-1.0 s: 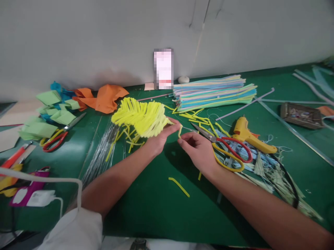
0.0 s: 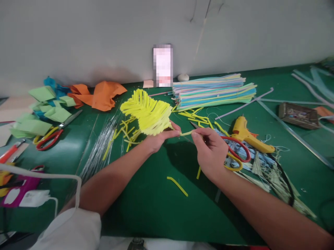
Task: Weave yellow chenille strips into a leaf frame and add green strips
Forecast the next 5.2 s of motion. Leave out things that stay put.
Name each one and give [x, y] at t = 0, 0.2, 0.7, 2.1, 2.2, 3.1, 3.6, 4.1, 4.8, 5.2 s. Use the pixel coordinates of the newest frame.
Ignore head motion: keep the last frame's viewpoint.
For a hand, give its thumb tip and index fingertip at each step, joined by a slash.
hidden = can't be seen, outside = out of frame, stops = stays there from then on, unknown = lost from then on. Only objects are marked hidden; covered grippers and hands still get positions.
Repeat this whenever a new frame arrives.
yellow woven chenille leaf: [148, 112] [152, 113] [150, 117] [146, 110] [146, 110] [141, 121] [139, 114] [148, 114] [130, 123] [138, 113]
left hand: [182, 133]/[179, 131] [182, 135]/[178, 133] [183, 130]/[177, 130] [181, 130]/[176, 129] [181, 130]/[176, 129] [180, 126]/[175, 126] [181, 129]/[177, 129] [182, 132]/[177, 131] [178, 126]/[173, 125] [182, 129]/[177, 129]
right hand: [195, 133]/[193, 134] [194, 131]/[193, 132] [185, 135]/[186, 138] [191, 138]/[190, 140] [190, 139]/[189, 141] [180, 138]/[181, 142] [189, 136]/[186, 137] [189, 132]/[190, 135] [182, 139]/[179, 138] [193, 132]/[191, 133]

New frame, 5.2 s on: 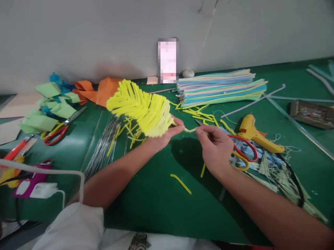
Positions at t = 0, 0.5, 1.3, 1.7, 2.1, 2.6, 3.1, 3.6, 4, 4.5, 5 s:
yellow woven chenille leaf: [142, 109] [150, 111] [140, 110] [148, 109] [147, 115] [134, 110] [150, 107] [138, 117] [141, 99] [150, 108] [133, 107]
left hand: [186, 127]/[182, 127] [186, 129]/[180, 128] [185, 126]/[181, 125] [186, 128]/[180, 125] [185, 124]/[179, 124] [181, 122]/[176, 121] [185, 127]/[179, 125] [180, 121]/[175, 120] [183, 123]/[179, 122] [183, 125]/[177, 122] [180, 121]/[177, 115]
right hand: [199, 130]/[196, 131] [191, 130]/[192, 133] [196, 132]/[193, 133] [195, 128]/[194, 130] [187, 130]/[185, 136] [190, 132]/[187, 133] [196, 128]/[194, 130] [184, 134]/[181, 137] [192, 133]/[189, 133] [189, 131]/[186, 136] [186, 136]/[181, 137]

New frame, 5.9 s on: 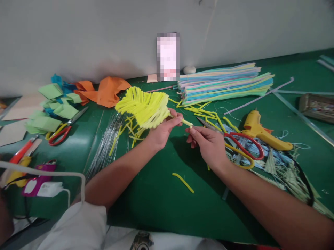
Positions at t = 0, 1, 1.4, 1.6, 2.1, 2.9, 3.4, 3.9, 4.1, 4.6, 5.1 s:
yellow woven chenille leaf: [145, 108] [149, 102] [133, 110] [135, 102] [149, 100] [135, 102] [147, 110] [146, 102] [140, 110] [122, 115] [136, 99]
left hand: [183, 120]/[175, 117] [186, 122]/[181, 117] [184, 119]/[176, 119] [184, 120]/[181, 119] [186, 123]/[181, 118] [185, 121]/[181, 119] [186, 120]/[180, 118] [192, 124]/[187, 124] [194, 126]/[188, 125] [186, 121]/[182, 119] [191, 127]/[185, 126]
right hand: [190, 129]/[186, 132] [197, 127]/[194, 128] [188, 133]/[185, 138] [193, 132]/[190, 136] [198, 125]/[197, 128] [201, 129]/[199, 132] [194, 128]/[189, 131] [193, 130]/[189, 131] [195, 129]/[190, 130] [193, 131]/[190, 133] [202, 125]/[198, 129]

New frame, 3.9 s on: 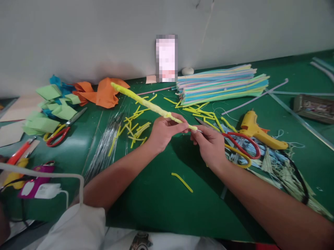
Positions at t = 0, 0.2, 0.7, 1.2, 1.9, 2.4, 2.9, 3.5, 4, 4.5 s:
yellow woven chenille leaf: [145, 103] [139, 111] [121, 116] [135, 100] [126, 106] [138, 101] [122, 116] [127, 97] [137, 106] [120, 118]
left hand: [190, 125]/[185, 124] [192, 127]/[186, 125] [184, 122]/[181, 120] [190, 128]/[183, 126] [186, 126]/[182, 124] [189, 128]/[182, 126] unknown
right hand: [192, 130]/[187, 131] [193, 129]/[188, 130] [191, 131]/[188, 134] [200, 126]/[196, 129] [194, 133]/[194, 140] [195, 128]/[193, 136] [192, 131]/[190, 135] [197, 130]/[197, 135] [194, 127]/[192, 132] [193, 130]/[192, 135]

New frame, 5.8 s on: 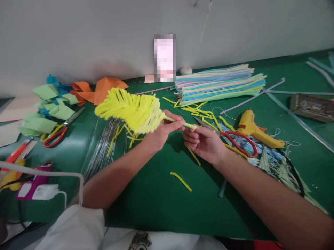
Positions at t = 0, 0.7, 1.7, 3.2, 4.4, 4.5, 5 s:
yellow woven chenille leaf: [131, 111] [122, 120] [128, 109] [133, 116] [130, 112] [130, 112] [130, 108]
right hand: [191, 127]/[193, 132] [189, 128]/[191, 129] [194, 126]/[195, 128] [194, 128]/[194, 125] [188, 127]/[189, 129] [187, 128]/[190, 130] [187, 127]/[189, 132]

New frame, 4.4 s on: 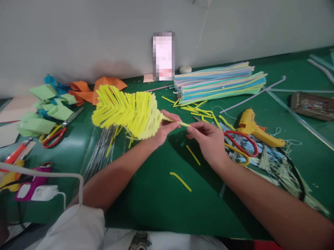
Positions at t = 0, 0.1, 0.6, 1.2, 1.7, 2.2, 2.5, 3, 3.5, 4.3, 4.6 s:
yellow woven chenille leaf: [128, 112] [129, 112] [128, 108] [130, 106] [150, 91] [194, 93] [202, 98] [197, 105] [171, 98] [182, 106] [192, 103]
left hand: [184, 123]/[177, 122] [184, 123]/[177, 122] [183, 123]/[177, 122] [183, 125]/[177, 123] [187, 132]/[185, 125] [183, 135]/[182, 128] [194, 134]/[186, 131] [186, 126]/[182, 129] [171, 122]/[181, 115] [181, 124]/[181, 118] [185, 127]/[183, 123]
right hand: [187, 127]/[189, 129] [187, 128]/[189, 130] [186, 127]/[188, 132] [186, 129]/[189, 133] [184, 132]/[186, 127] [181, 135]/[187, 118] [199, 122]/[194, 113] [194, 128]/[189, 123] [188, 139]/[184, 118] [187, 128]/[186, 132] [193, 123]/[189, 120]

